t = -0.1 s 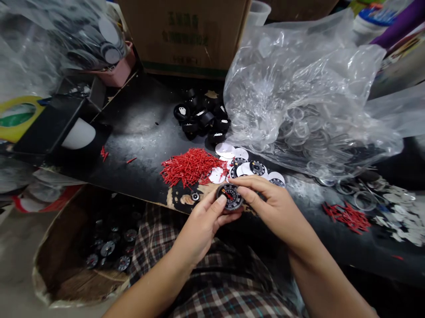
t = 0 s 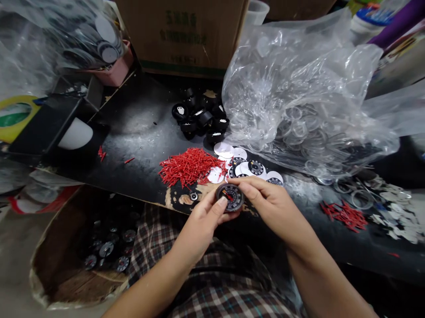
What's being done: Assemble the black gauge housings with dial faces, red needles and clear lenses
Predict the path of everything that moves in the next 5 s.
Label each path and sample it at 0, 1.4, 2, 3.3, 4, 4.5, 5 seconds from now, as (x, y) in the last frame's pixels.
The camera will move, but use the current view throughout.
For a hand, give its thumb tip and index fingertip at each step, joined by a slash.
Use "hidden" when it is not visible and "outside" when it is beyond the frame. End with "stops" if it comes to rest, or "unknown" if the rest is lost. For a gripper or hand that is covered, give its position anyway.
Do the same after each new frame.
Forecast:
bunch of black gauge housings: (195, 113) (192, 115) (169, 134) (157, 130) stops
black gauge housing: hidden hidden hidden (182, 113) (214, 195) (223, 201) (209, 190)
black printed dial face: hidden hidden hidden hidden (284, 185) (275, 184) (248, 186)
left hand: (229, 198)/(233, 185) (202, 89)/(199, 81) (189, 119)/(185, 111) (190, 117)/(187, 101) (207, 195)/(207, 183) (213, 192)/(222, 186) (200, 183)/(207, 174)

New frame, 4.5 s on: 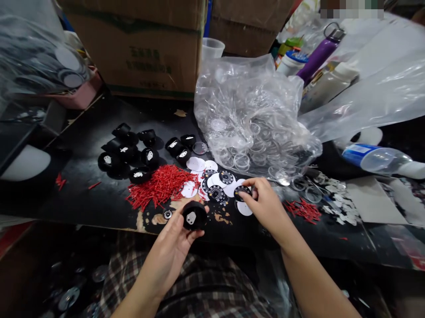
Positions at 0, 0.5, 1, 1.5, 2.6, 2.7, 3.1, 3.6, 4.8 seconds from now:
black gauge housing: (194, 216) (180, 207) (186, 204) (199, 209) (163, 215) (168, 211) (174, 205) (180, 211) (192, 209)
black printed dial face: (242, 193) (215, 199) (211, 201) (199, 209) (158, 215) (162, 211) (169, 205) (177, 211) (193, 208)
red gauge needle: hidden hidden hidden hidden (191, 194) (186, 201) (179, 217) (185, 214) (194, 210)
left hand: (183, 210)/(194, 201) (169, 202)/(178, 192) (177, 201)/(192, 195) (196, 211)/(200, 197) (163, 213)/(166, 202) (164, 211)/(167, 199) (170, 209)/(168, 193) (184, 216)/(183, 202) (189, 214)/(190, 197)
right hand: (241, 191)/(242, 185) (217, 192)/(222, 197) (217, 195)/(214, 196) (207, 202)/(207, 205) (190, 195)/(191, 198) (188, 202)/(189, 203) (184, 212)/(188, 217) (190, 213)/(193, 222) (222, 179)/(222, 180)

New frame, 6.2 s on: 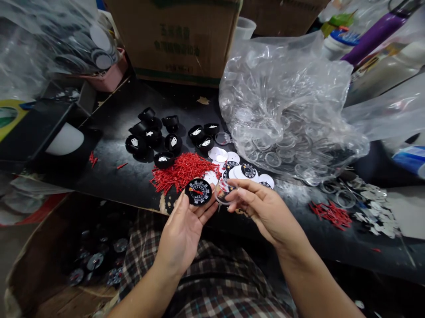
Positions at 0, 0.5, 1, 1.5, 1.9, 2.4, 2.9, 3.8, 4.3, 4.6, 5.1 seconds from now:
black gauge housing: (198, 192) (197, 195) (217, 197) (228, 203) (213, 200) (208, 193) (216, 193) (225, 211) (228, 214) (229, 215) (144, 232)
black printed dial face: (198, 192) (197, 195) (217, 197) (228, 203) (213, 200) (208, 193) (216, 192) (223, 205) (228, 214) (229, 215) hidden
red gauge needle: (198, 192) (196, 195) (216, 197) (227, 201) (213, 200) (207, 193) hidden hidden (228, 213) (229, 215) hidden
clear round lens: (225, 193) (226, 193) (264, 205) (324, 224) (314, 215) stops
clear round lens: hidden hidden hidden hidden hidden (275, 156) (216, 191) (227, 213) (228, 214) (229, 215) hidden
left hand: (185, 190)/(202, 184) (185, 194)/(202, 186) (210, 193)/(218, 187) (221, 198)/(227, 194) (206, 197)/(212, 188) (199, 190)/(205, 182) (210, 191)/(217, 186) (232, 218)/(234, 198) (220, 207)/(231, 206) (218, 208)/(231, 211) (139, 235)/(146, 221)
right hand: (236, 190)/(229, 183) (238, 190)/(230, 182) (275, 201)/(266, 193) (335, 221)/(324, 212) (260, 182)/(249, 179) (275, 158)/(272, 152) (218, 206)/(209, 181) (225, 185)/(230, 205) (227, 183)/(230, 204) (229, 183)/(231, 205) (219, 194)/(220, 207)

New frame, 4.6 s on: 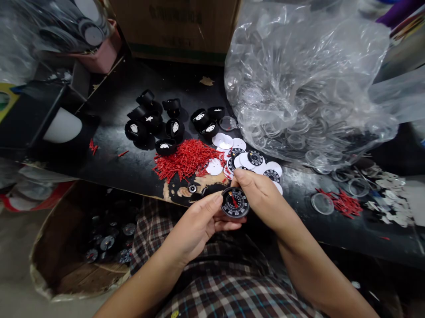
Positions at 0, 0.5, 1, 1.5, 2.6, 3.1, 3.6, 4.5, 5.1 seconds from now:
black gauge housing: (234, 203) (149, 219) hidden hidden hidden hidden hidden hidden hidden
black gauge housing: (166, 147) (166, 147) (159, 149) (215, 201) (211, 185) (217, 193) (200, 197) (188, 184) (208, 186)
black printed dial face: hidden hidden (238, 174) (243, 174) (214, 185) (218, 192) (202, 197) (187, 182) (210, 186)
red gauge needle: hidden hidden hidden hidden hidden hidden (225, 180) (209, 192) (211, 191)
left hand: (223, 195)/(236, 198) (144, 221)/(150, 208) (172, 152)/(157, 130) (215, 204)/(215, 188) (210, 187)/(214, 173) (222, 198)/(222, 180) (202, 200)/(204, 186) (192, 187)/(192, 171) (211, 192)/(211, 177)
right hand: (235, 170)/(237, 193) (224, 181)/(225, 195) (216, 188)/(215, 199) (234, 183)/(231, 174) (221, 178)/(222, 179) (223, 189)/(230, 188) (228, 186)/(224, 184) (215, 191)/(218, 196) (218, 191)/(220, 200)

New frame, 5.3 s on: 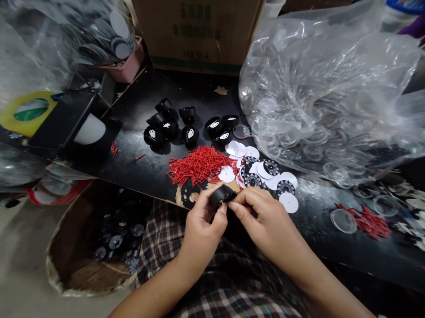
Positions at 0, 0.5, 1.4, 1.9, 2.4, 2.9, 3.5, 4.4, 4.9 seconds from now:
black gauge housing: (222, 197) (223, 194) (229, 190) (232, 193) (230, 203) hidden hidden hidden hidden
red gauge needle: (224, 203) (226, 198) (230, 190) (233, 194) hidden hidden hidden hidden hidden
clear round lens: hidden hidden (286, 136) (233, 192) (232, 205) hidden hidden hidden hidden
black gauge housing: (153, 135) (153, 135) (153, 135) (153, 135) (153, 135) (153, 135) (213, 205) (226, 190) (230, 197)
black printed dial face: hidden hidden hidden hidden hidden (253, 182) (253, 182) (241, 189) (234, 198)
left hand: (225, 202)/(226, 188) (226, 199)/(226, 183) (225, 188)/(226, 178) (234, 193)/(237, 180) (235, 213)/(236, 191) (142, 164)/(132, 147) (218, 216)/(215, 189) (221, 190)/(226, 180) (228, 201)/(231, 185)
right hand: (232, 202)/(238, 215) (232, 198)/(228, 198) (289, 144)/(283, 139) (245, 185)/(237, 182) (234, 179)/(234, 199) (204, 205)/(209, 218) (212, 202)/(220, 202) (245, 183)/(240, 178) (238, 189)/(239, 191)

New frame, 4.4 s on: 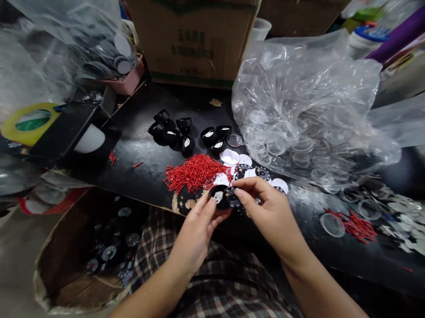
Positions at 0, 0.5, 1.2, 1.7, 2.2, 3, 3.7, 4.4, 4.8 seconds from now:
black gauge housing: (220, 197) (223, 204) (192, 207) (191, 197) (206, 194) (208, 202) (208, 197) (199, 194) (213, 198)
black printed dial face: (233, 196) (227, 205) (193, 206) (190, 196) (206, 192) (211, 204) (210, 196) (199, 193) (214, 198)
red gauge needle: hidden hidden (205, 189) (205, 198) (209, 203) (208, 210) (213, 205) stops
left hand: (214, 197)/(220, 187) (222, 208)/(224, 192) (190, 205)/(191, 196) (190, 198)/(194, 191) (202, 198)/(200, 182) (208, 214)/(210, 193) (205, 200)/(205, 187) (200, 198)/(200, 183) (216, 206)/(215, 196)
right hand: (237, 190)/(232, 185) (231, 196)/(232, 198) (211, 192)/(211, 195) (210, 197)/(209, 198) (217, 202)/(216, 207) (216, 208)/(220, 219) (222, 206)/(221, 211) stops

